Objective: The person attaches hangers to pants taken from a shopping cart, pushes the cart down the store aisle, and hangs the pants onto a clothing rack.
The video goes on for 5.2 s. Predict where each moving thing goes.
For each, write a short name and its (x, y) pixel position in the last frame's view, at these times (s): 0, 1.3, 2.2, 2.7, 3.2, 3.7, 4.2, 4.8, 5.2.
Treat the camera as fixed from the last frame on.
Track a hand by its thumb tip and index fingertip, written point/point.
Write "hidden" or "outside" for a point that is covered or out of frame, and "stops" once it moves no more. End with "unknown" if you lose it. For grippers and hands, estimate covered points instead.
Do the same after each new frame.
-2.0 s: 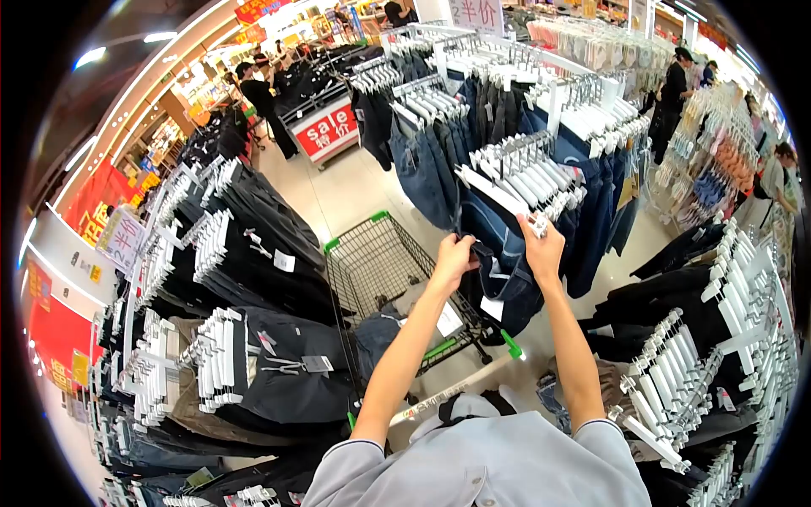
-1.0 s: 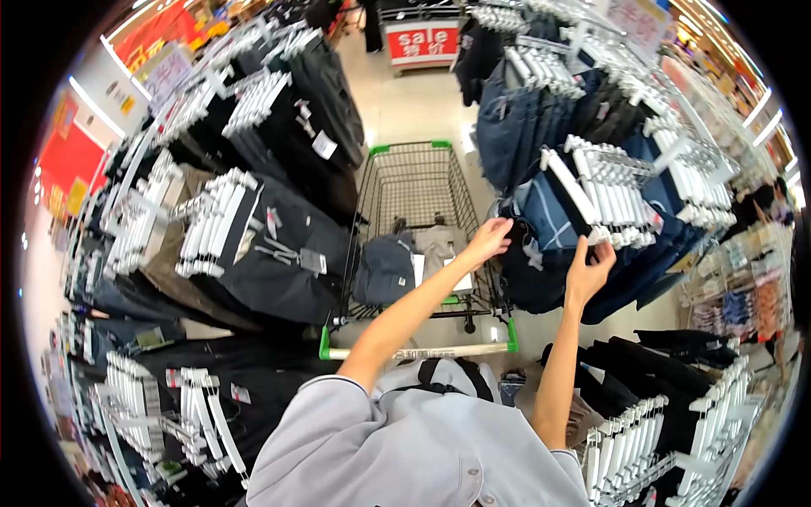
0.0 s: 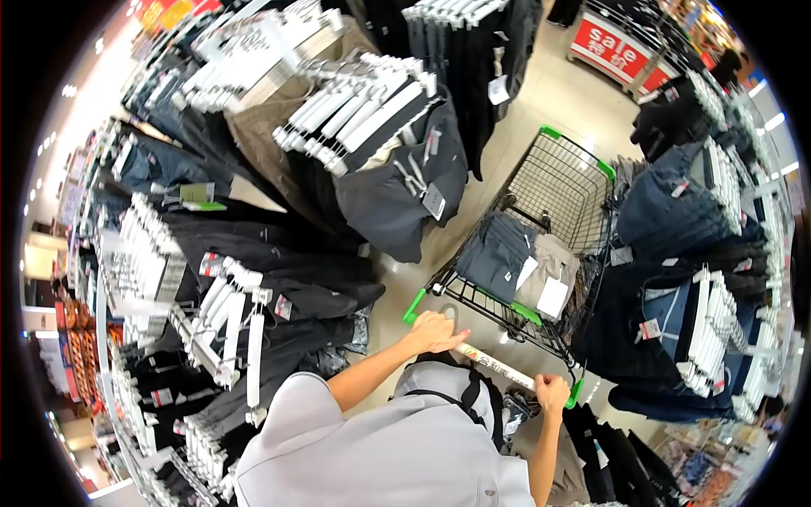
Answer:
wire shopping cart with green trim: (532, 253) (499, 320) (443, 370) (418, 407) (409, 427) (426, 436) (394, 438) (390, 465) (390, 465)
dark gray drawstring pants: (495, 253) (495, 253) (495, 253) (495, 253) (495, 253) (495, 253) (495, 253) (402, 383) (458, 375)
left hand: (466, 335)/(442, 334) (430, 400)/(412, 397) (369, 449)/(360, 442) (347, 466)/(341, 459) (327, 457)/(329, 456) (349, 466)/(341, 468) (350, 477)/(341, 476) (300, 483)/(300, 481) outside
right hand: (541, 376)/(543, 381) (512, 428)/(513, 430) (455, 469)/(458, 472) (421, 490)/(425, 493) (412, 499)/(418, 502) (419, 503)/(427, 503) (405, 435)/(416, 427) (381, 449)/(389, 448) outside

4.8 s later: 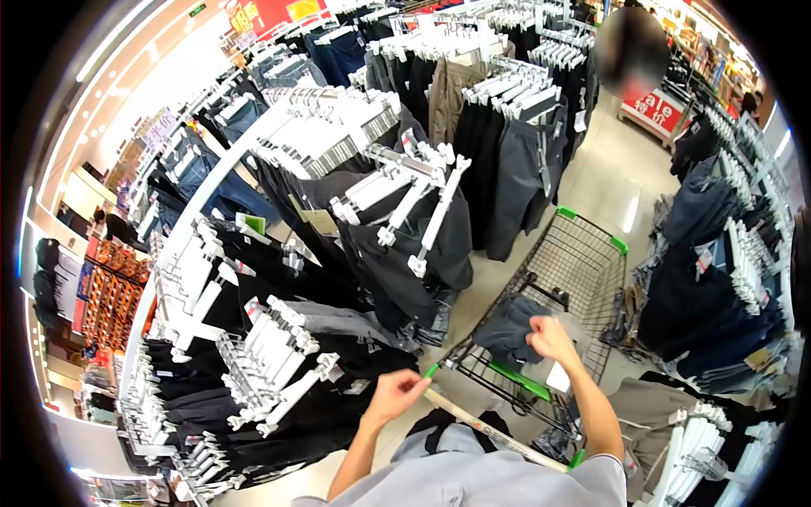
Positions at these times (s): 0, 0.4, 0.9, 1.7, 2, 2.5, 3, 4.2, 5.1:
dark gray drawstring pants: (512, 327) (622, 325) (511, 349) (310, 301) (277, 325) (168, 437) (251, 470) (224, 464) (213, 406)
white clip hanger: (440, 213) (440, 213) (440, 213) (440, 213) (440, 213) (440, 213) (440, 213) (439, 204) (571, 192)
left hand: (429, 382)/(424, 385) (510, 408)/(502, 322) (528, 251)/(508, 192) (104, 228)/(118, 214) (62, 273)/(75, 258) unknown
right hand: (531, 336)/(540, 335) (721, 237)/(715, 225) (564, 220)/(550, 227) (466, 270)/(484, 256) (381, 233)/(389, 209) outside/(244, 463) (453, 304)/(450, 277) (432, 161)/(425, 155) (586, 222)/(580, 211)

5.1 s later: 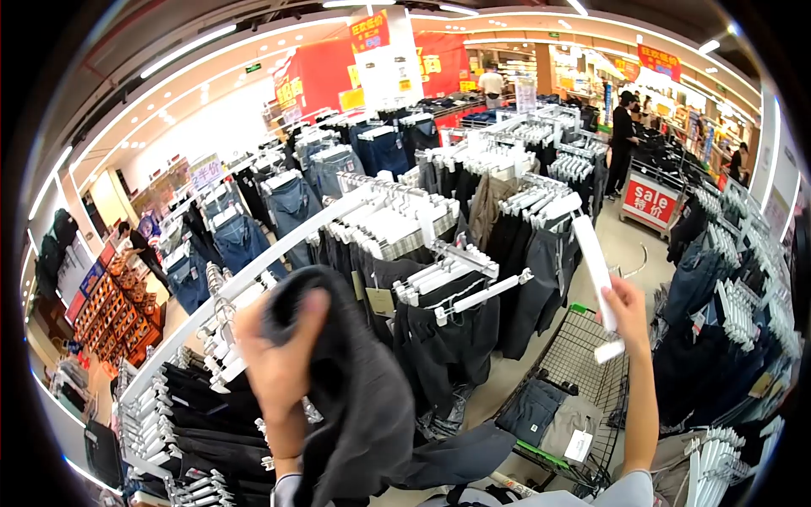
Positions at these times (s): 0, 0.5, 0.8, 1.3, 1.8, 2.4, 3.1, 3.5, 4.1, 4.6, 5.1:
dark gray drawstring pants: (355, 399) (511, 411) (522, 438) (533, 455) (514, 449) (494, 453) (511, 456) (517, 453) (508, 438) (510, 443) (518, 445)
white clip hanger: (594, 270) (615, 349) (635, 349) (586, 418) (572, 417) (561, 412) (563, 422) (571, 425) (567, 405) (554, 400) (559, 404)
left hand: (319, 296)/(311, 280) (526, 323)/(506, 334) (566, 349)/(553, 342) (540, 415)/(539, 418) (507, 422)/(511, 420) (518, 412)/(517, 410) (534, 408)/(531, 399) (543, 405)/(543, 396) (518, 383)/(506, 395) (527, 384)/(512, 385) (532, 395)/(520, 395)
right hand: (605, 288)/(600, 284) (626, 382)/(627, 374) (640, 380)/(641, 370) (597, 431)/(593, 419) (585, 438)/(586, 428) (576, 429)/(578, 415) (588, 394)/(590, 386) (573, 382)/(550, 388) (563, 379)/(556, 380) (546, 386)/(542, 382) (567, 399)/(566, 379)

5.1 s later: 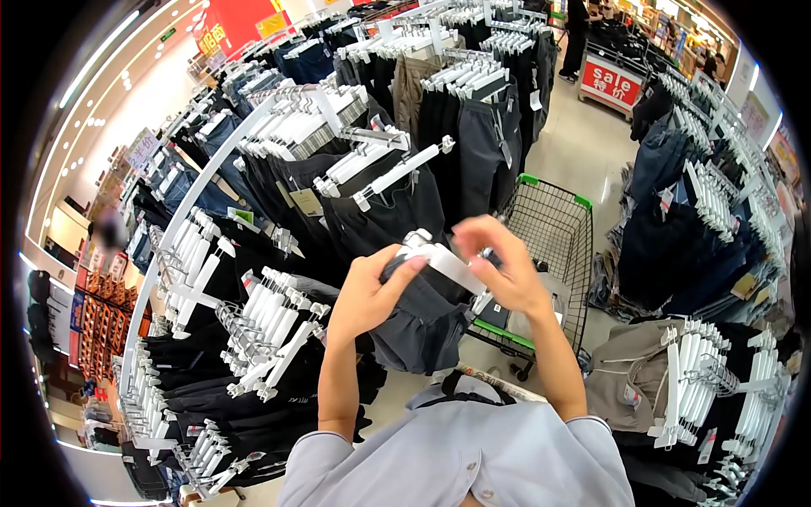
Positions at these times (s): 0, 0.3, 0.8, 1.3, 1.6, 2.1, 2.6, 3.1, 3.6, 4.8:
dark gray drawstring pants: (418, 323) (404, 316) (397, 325) (396, 317) (390, 314) (365, 338) (385, 361) (400, 352) (411, 344) (400, 356)
white clip hanger: (454, 269) (435, 245) (435, 262) (390, 251) (385, 253) (358, 288) (350, 333) (365, 325) (365, 323) (354, 328)
left hand: (420, 260)/(414, 263) (342, 255)/(362, 254) (328, 276)/(352, 267) (290, 277)/(317, 271) (282, 279)/(312, 273) (283, 316)/(262, 314) (410, 302)/(412, 279) (423, 297)/(427, 278) (428, 301)/(423, 278) (440, 298)/(432, 279)
right hand: (464, 262)/(461, 238) (493, 270)/(492, 256) (433, 292)/(425, 272) (476, 260)/(466, 235) (479, 247)/(477, 245) (434, 276)/(438, 265) (428, 308)/(438, 296) (451, 310)/(453, 296) (458, 314)/(462, 302) (434, 315)/(440, 298)

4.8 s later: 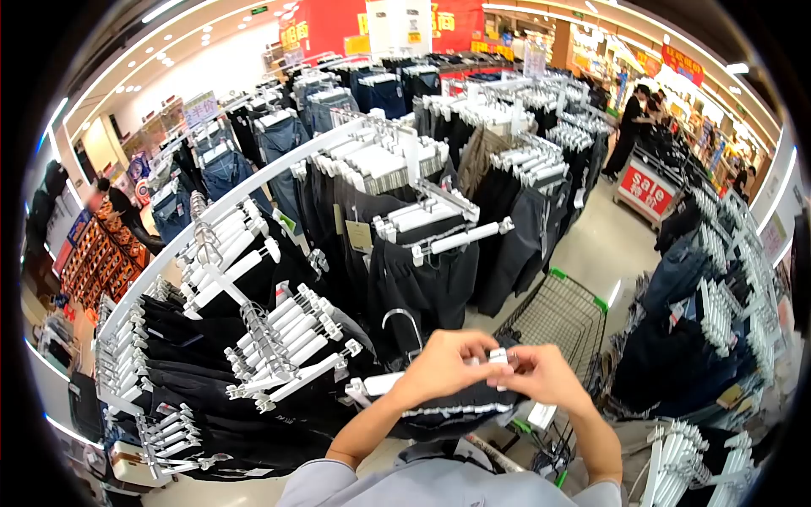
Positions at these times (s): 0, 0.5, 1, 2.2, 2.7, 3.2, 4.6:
dark gray drawstring pants: (450, 412) (457, 393) (460, 380) hidden hidden hidden (517, 242)
white clip hanger: (412, 378) (442, 354) (442, 318) hidden hidden hidden (527, 210)
left hand: (503, 369)/(495, 351) (499, 358)/(480, 350) (521, 339)/(515, 319) unknown
right hand: (493, 382)/(497, 369) (511, 360)/(513, 345) (522, 340)/(528, 326) unknown

